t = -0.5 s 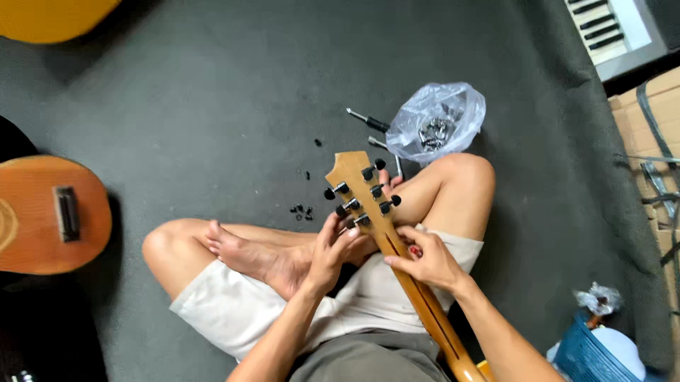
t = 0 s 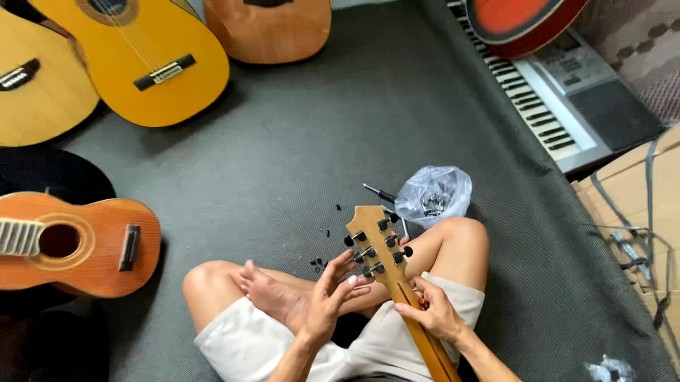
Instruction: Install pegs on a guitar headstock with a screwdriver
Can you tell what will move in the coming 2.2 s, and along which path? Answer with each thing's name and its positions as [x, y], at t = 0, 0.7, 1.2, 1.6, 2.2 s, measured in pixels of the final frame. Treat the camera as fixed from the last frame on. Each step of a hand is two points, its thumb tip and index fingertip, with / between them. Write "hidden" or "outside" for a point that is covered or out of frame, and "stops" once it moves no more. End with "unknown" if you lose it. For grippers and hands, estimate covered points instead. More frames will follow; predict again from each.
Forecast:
wooden guitar with black tuning pegs: [404, 293] [417, 315] [418, 312] [429, 312] [446, 309]
red-handled screwdriver: [422, 300] [436, 313] hidden hidden hidden
left hand: [354, 278]/[351, 252] [363, 257]/[385, 268] [381, 260]/[390, 252] [388, 265]/[393, 257] [379, 209]/[366, 182]
right hand: [396, 305]/[404, 300] [409, 336]/[414, 315] [438, 365]/[420, 363] [462, 368]/[444, 379] [456, 372]/[460, 372]

